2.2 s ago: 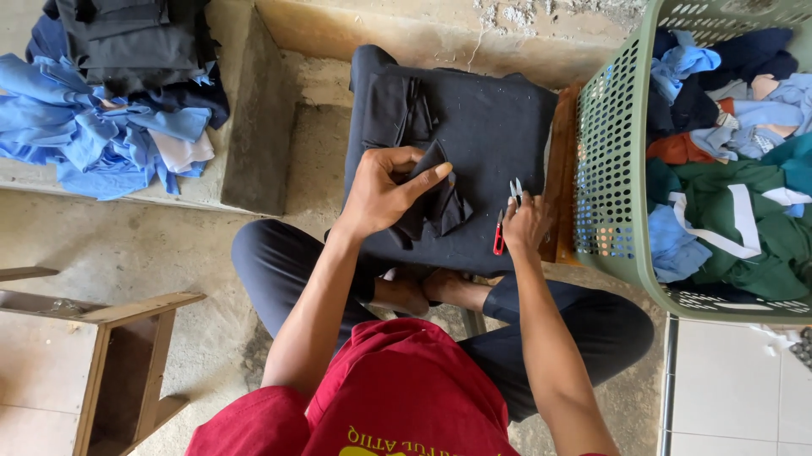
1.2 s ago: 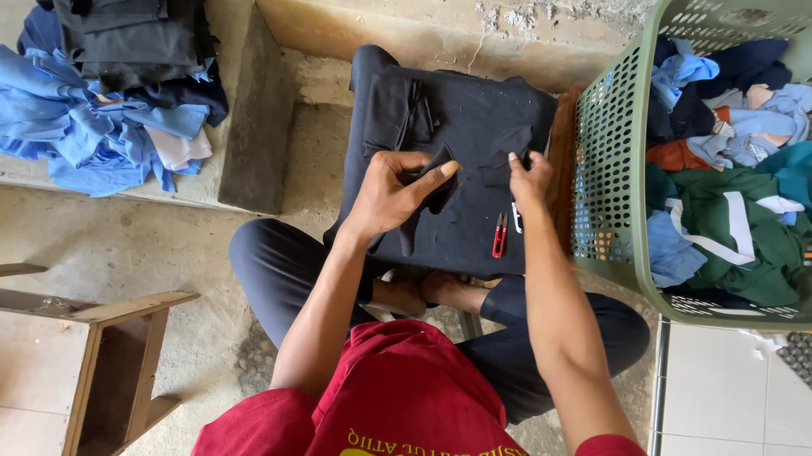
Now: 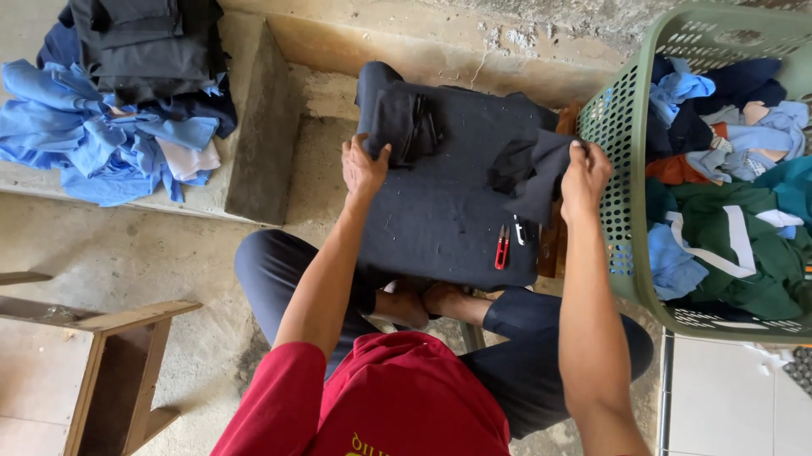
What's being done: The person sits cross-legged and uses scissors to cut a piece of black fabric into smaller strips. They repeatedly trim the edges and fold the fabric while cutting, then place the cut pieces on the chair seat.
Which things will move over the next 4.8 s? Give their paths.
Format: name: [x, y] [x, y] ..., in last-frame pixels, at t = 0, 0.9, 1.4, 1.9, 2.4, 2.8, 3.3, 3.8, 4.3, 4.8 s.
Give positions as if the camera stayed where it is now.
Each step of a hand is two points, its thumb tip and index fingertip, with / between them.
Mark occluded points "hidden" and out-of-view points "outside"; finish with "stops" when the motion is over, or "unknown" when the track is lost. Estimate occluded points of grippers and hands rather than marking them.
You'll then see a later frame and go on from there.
black fabric piece: [540, 177] [522, 158] stops
stack of black fabric pieces: [403, 127] [460, 158] [459, 191] [451, 195] [431, 193] [420, 191] [421, 173] [414, 189] [420, 190] [426, 189]
left hand: [389, 148]/[367, 136] [432, 163]/[437, 156] [463, 180]/[453, 155] [429, 175]/[423, 177] [411, 188]/[400, 187] [418, 186]/[414, 193] [437, 189]/[425, 178] [438, 177]/[425, 172] [406, 179]/[395, 171] [396, 182]/[372, 168]
right hand: [576, 142]/[571, 144] [500, 123]/[488, 132] [473, 159]/[474, 157] [483, 169]/[482, 161] [427, 219]/[437, 192] [414, 216]/[423, 200] [436, 181]/[438, 180] [434, 165]/[434, 182] [466, 152]/[462, 168] [470, 182]/[478, 194]

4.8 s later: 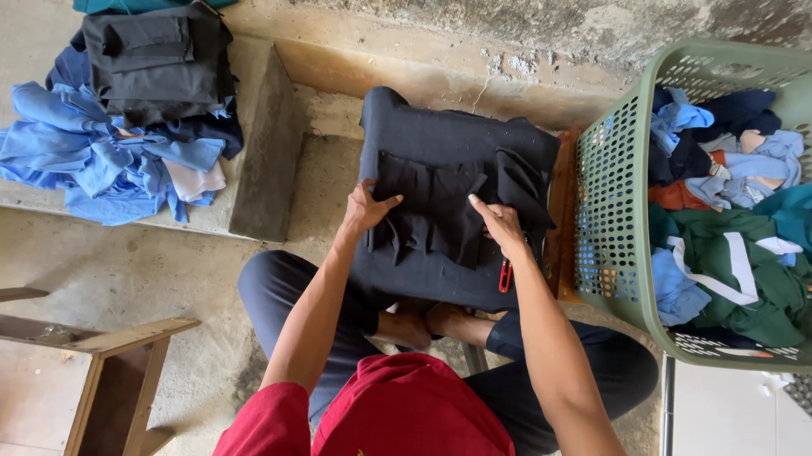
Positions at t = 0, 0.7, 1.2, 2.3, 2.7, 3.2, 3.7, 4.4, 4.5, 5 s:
black fabric piece: [524, 187] [524, 187] [524, 187] [524, 187] [524, 187] [540, 180] [553, 167] [510, 183] [508, 182] [472, 201]
stack of black fabric pieces: [431, 209] [435, 216] [430, 221] [438, 223] [441, 227] [439, 249] stops
left hand: [400, 201]/[376, 186] [389, 224]/[370, 209] [363, 219]/[359, 220] [417, 259]/[410, 233] [415, 236]/[407, 223] [464, 246]/[460, 207] [511, 199]/[496, 156] [452, 168]/[458, 169] [448, 160]/[454, 161] [433, 162]/[433, 153]
right hand: [474, 201]/[481, 213] [476, 227]/[495, 214] [382, 236]/[389, 233] [467, 249]/[478, 243] [494, 246]/[498, 252] [558, 188]/[560, 187] [577, 132]/[572, 132] [568, 155]/[553, 141] [545, 168]/[545, 147] [542, 140]/[541, 149]

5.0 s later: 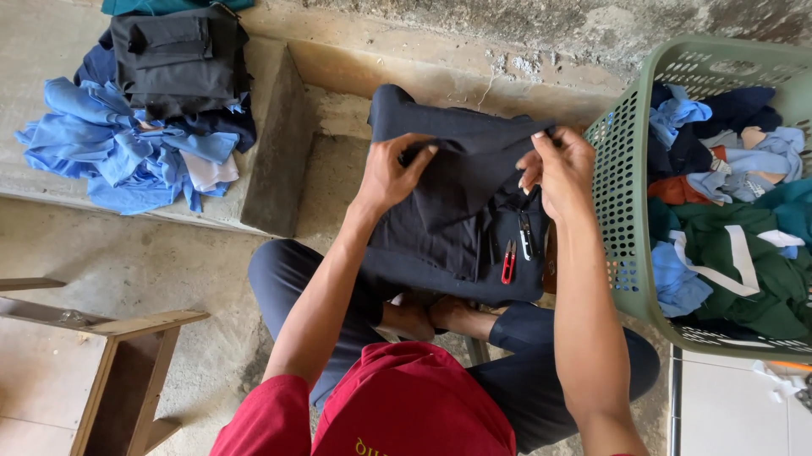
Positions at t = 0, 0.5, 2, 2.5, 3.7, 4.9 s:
black fabric piece: [467, 175] [448, 177] [435, 186] [435, 205] [440, 195] [440, 195]
black fabric piece: [513, 195] [513, 195] [513, 195] [513, 195] [508, 175] [493, 218]
left hand: [433, 150]/[434, 142] [403, 197]/[408, 192] [387, 225]/[395, 217] [396, 264]/[387, 249] [485, 213]/[460, 171] [464, 208]/[471, 204]
right hand: [538, 131]/[538, 140] [506, 185]/[500, 200] [487, 211]/[488, 207] [470, 259]/[470, 255] [534, 155]/[533, 148] [550, 187]/[547, 176]

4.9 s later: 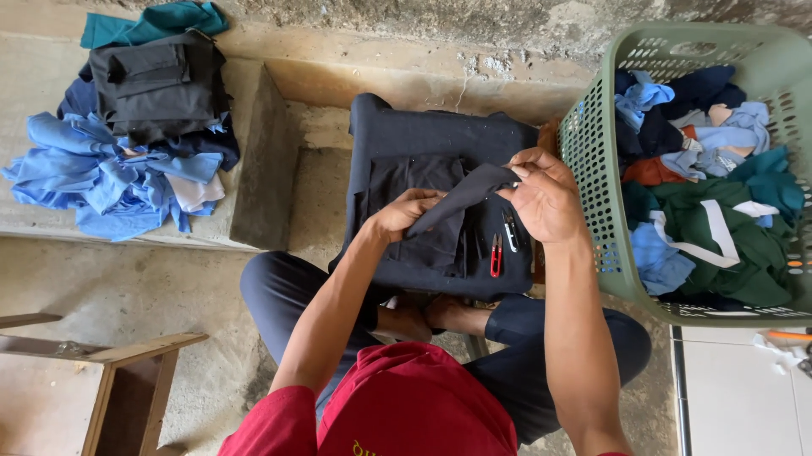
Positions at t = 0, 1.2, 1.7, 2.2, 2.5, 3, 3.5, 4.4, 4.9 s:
black fabric piece: [459, 203] [449, 223] [447, 195] [427, 225] [426, 225] [428, 225] [435, 226] [449, 221] [447, 214]
left hand: [444, 203]/[451, 199] [454, 203]/[457, 179] [437, 156]/[447, 156] [458, 180]/[469, 184] [449, 182]/[460, 190] [455, 191]/[459, 192] [460, 208]/[469, 197] [425, 174]/[434, 197] [440, 156]/[441, 188]
right hand: [520, 173]/[516, 163] [466, 196]/[493, 200] [475, 192]/[475, 195] [454, 217]/[463, 209] [461, 223]/[471, 209] [467, 212]/[473, 191] [472, 185]/[472, 196] [499, 176]/[499, 200] [501, 185]/[492, 216]

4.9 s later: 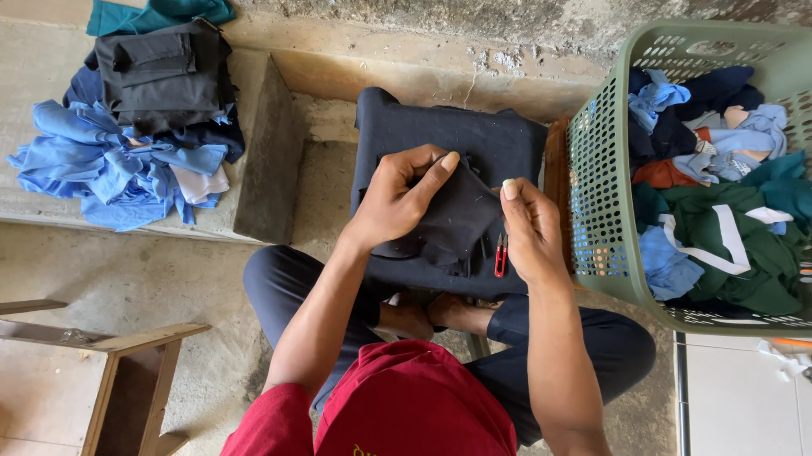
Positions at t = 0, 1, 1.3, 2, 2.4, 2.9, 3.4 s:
black fabric piece: [454, 215] [453, 225] [448, 221] [446, 209] [455, 216] [456, 240] [453, 233]
left hand: [450, 157]/[450, 189] [469, 202]/[476, 195] [451, 181]/[458, 173] [421, 159]/[430, 173] [441, 157]/[442, 163] [479, 209]/[488, 193] [468, 189]/[471, 192]
right hand: [511, 187]/[501, 218] [457, 214]/[488, 229] [475, 212]/[487, 223] [527, 202]/[515, 228] [516, 198]/[520, 249] [479, 199]/[485, 217] [478, 211]/[489, 210]

